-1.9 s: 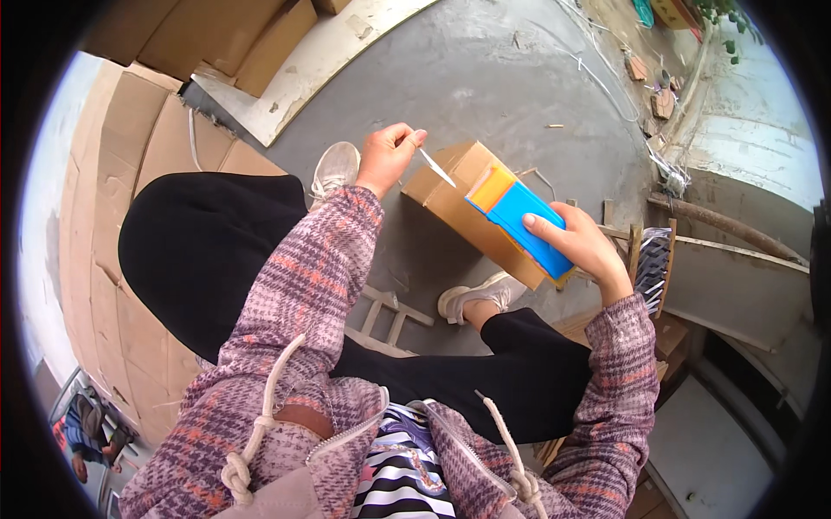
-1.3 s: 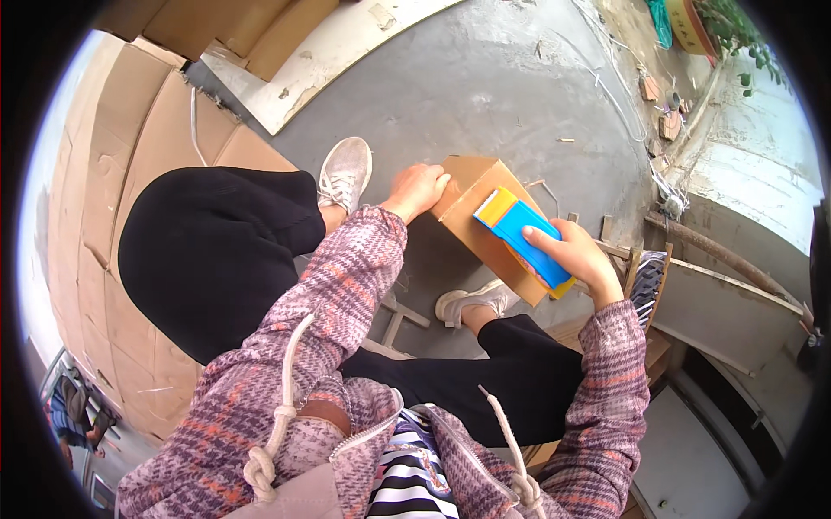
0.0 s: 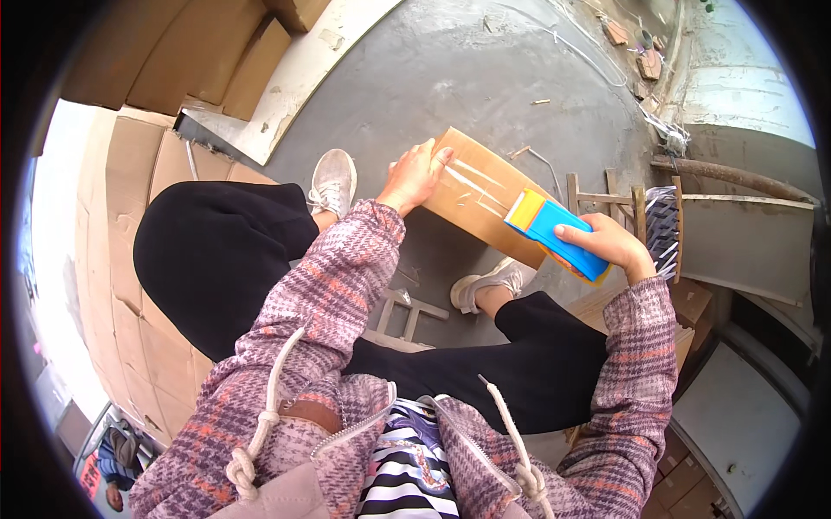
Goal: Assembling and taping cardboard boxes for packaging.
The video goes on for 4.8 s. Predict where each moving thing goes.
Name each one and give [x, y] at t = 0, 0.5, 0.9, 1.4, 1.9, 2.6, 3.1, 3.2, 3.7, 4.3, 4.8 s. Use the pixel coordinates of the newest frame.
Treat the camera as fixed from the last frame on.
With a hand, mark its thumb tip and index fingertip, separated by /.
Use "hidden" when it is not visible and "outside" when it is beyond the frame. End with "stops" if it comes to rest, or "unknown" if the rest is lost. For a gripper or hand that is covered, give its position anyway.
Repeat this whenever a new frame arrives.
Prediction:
brown cardboard box: [483, 197] [488, 199] [493, 202] [496, 201] [504, 207] [529, 215] [537, 219] [536, 219] [520, 212] [512, 212] [499, 206]
blue and orange tape dispenser: [556, 235] [560, 246] [557, 245] [556, 245] [557, 249] [576, 272] [547, 244] [547, 241] [650, 249] [660, 249] [660, 249]
left hand: [448, 152]/[428, 142] [444, 149]/[430, 145] [485, 176]/[483, 135] [514, 204]/[524, 168] [508, 203]/[518, 166] [508, 214]/[513, 162] [506, 215]/[513, 162] [507, 214]/[513, 162] [508, 212]/[513, 160] [462, 169]/[450, 127] [446, 146]/[416, 109]
right hand: [557, 231]/[567, 241] [556, 242]/[574, 247] [550, 238]/[571, 244] [548, 238]/[566, 239] [556, 249]/[564, 245] [581, 272]/[583, 274] [543, 237]/[554, 238] [542, 234]/[549, 235] [662, 248]/[656, 265] [481, 171]/[500, 144] [564, 200]/[564, 187]

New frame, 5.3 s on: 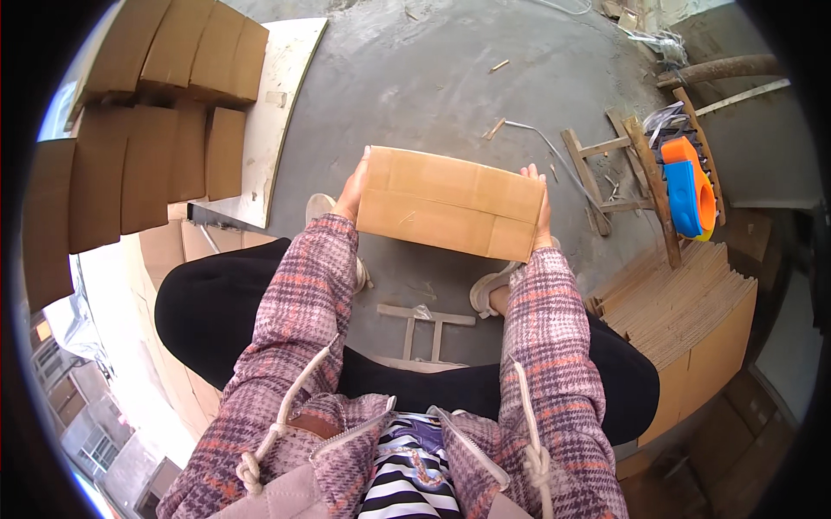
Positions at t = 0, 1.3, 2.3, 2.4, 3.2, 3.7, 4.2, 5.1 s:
brown cardboard box: [449, 202] hidden [218, 284] [211, 279] [220, 249] [213, 237] [182, 254] [188, 256]
right hand: [542, 175]/[527, 165] [777, 185]/[694, 71] [247, 291]/[261, 266] [241, 299]/[257, 277] [191, 299]/[199, 273] [202, 310]/[200, 276] [235, 292]/[229, 255] [227, 316]/[214, 279]

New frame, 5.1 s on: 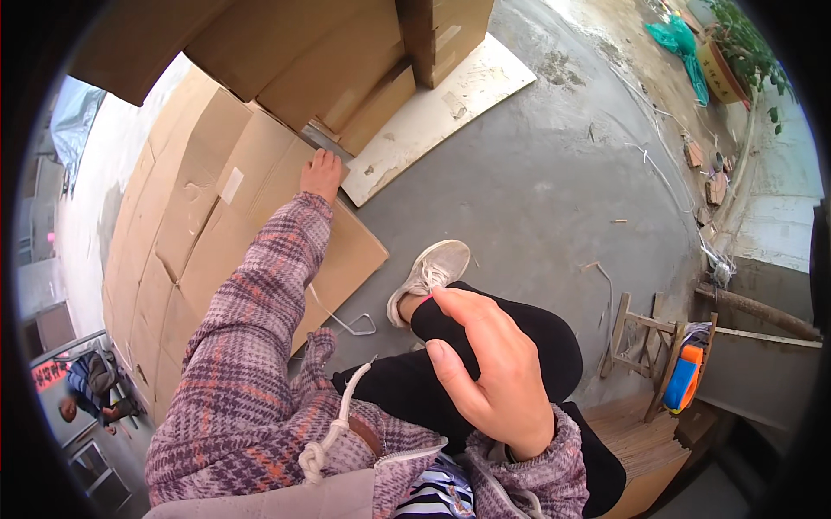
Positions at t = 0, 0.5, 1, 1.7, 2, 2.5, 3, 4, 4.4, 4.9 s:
brown folding cardboard box: hidden hidden hidden [626, 491] [626, 491] [626, 491] [626, 491] [626, 491] [621, 493] [628, 510]
small wooden folding stool: [453, 394] [453, 394] [453, 394] [453, 394] [453, 394] [458, 388] [415, 409] [436, 450] stops
left hand: [334, 171]/[336, 159] [370, 177]/[372, 164] [355, 141]/[348, 150] [532, 249]/[539, 231] [634, 437]/[647, 425] [437, 410]/[442, 395] [415, 451]/[422, 450] [598, 470]/[603, 464] [599, 483]/[604, 469] [609, 513]/[617, 500]
right hand: [441, 346]/[445, 297] [442, 351]/[452, 296] [437, 350]/[446, 296] [584, 411]/[616, 399] outside outside [595, 476]/[620, 453] outside outside/[575, 515] outside

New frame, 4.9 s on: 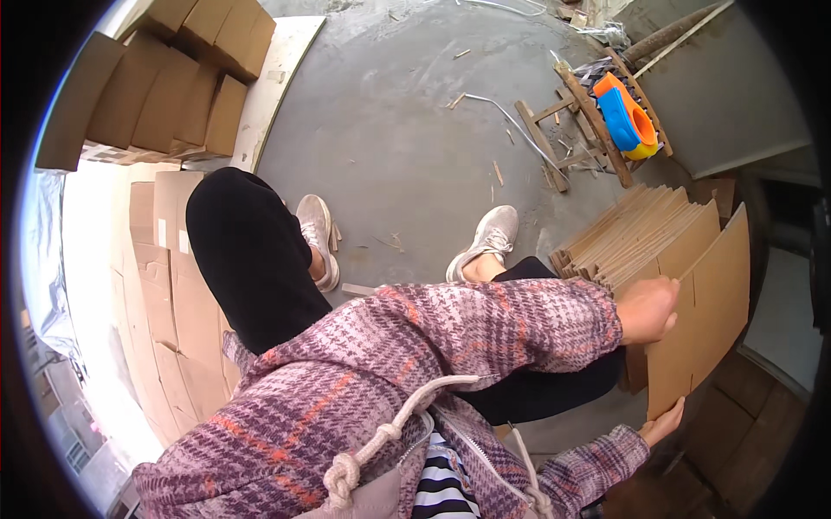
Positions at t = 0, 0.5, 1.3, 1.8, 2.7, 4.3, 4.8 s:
brown folding cardboard box: [699, 309] [331, 181] [284, 152] [414, 167] [421, 186] [422, 184] [422, 176]
right hand: [685, 394]/[680, 388] [605, 123]/[601, 98] [507, 42]/[497, 43] [402, 187]/[426, 179] [422, 200]/[449, 188] [451, 117]/[436, 81] [433, 121]/[431, 117]

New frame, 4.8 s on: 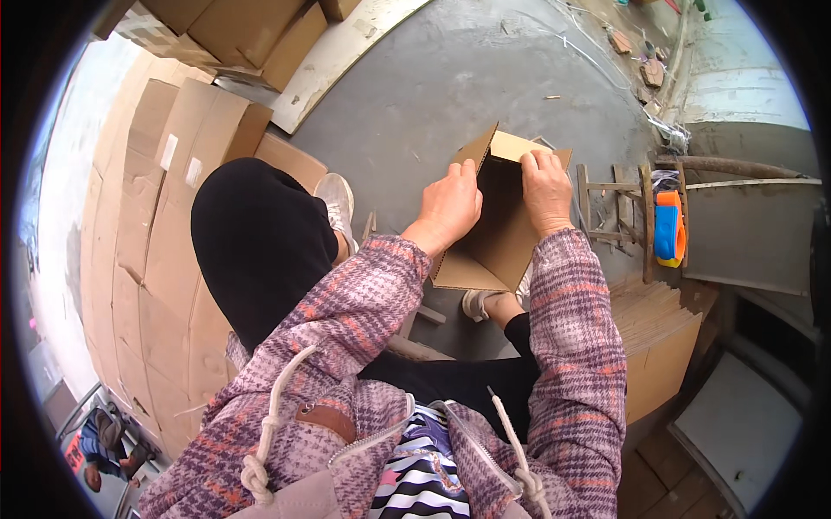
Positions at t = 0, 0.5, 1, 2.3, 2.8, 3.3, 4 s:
brown folding cardboard box: [500, 214] [504, 206] [510, 198] [500, 199] [500, 199] [492, 196] [493, 198]
left hand: [472, 190]/[471, 163] [509, 181]/[511, 159] [497, 171]/[505, 151] [504, 193]/[494, 158] [496, 187]/[494, 163] [486, 191]/[486, 163] [473, 261]/[486, 234]
right hand: [528, 166]/[528, 162] [519, 189]/[522, 166] [474, 271]/[490, 269] [514, 190]/[529, 158] [539, 170]/[561, 149] [496, 160]/[520, 138] [491, 152]/[516, 123]

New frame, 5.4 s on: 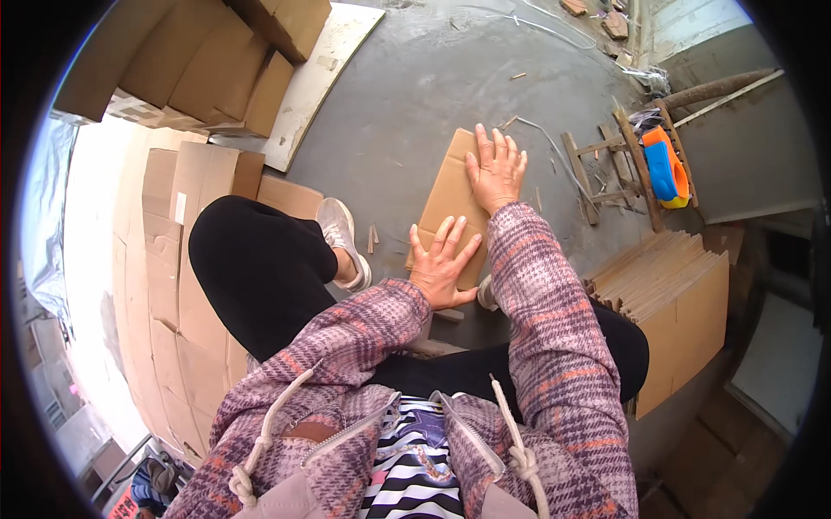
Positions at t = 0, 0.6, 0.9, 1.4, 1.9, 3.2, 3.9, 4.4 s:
blue and orange tape dispenser: [665, 166] [665, 166] [665, 166] [665, 166] [660, 161] [478, 157] stops
left hand: [475, 290]/[477, 238] [466, 262]/[471, 219] [464, 257]/[471, 215] [484, 258]/[484, 217] [481, 260]/[483, 219] [497, 253]/[491, 223] [442, 133]/[458, 143] [446, 139]/[455, 151]
right hand: [468, 155]/[481, 127] [454, 155]/[467, 127] [455, 153]/[468, 125] [469, 159]/[481, 130] [658, 148]/[678, 160] [488, 156]/[492, 161] [496, 162]/[499, 159] [494, 160]/[498, 161]

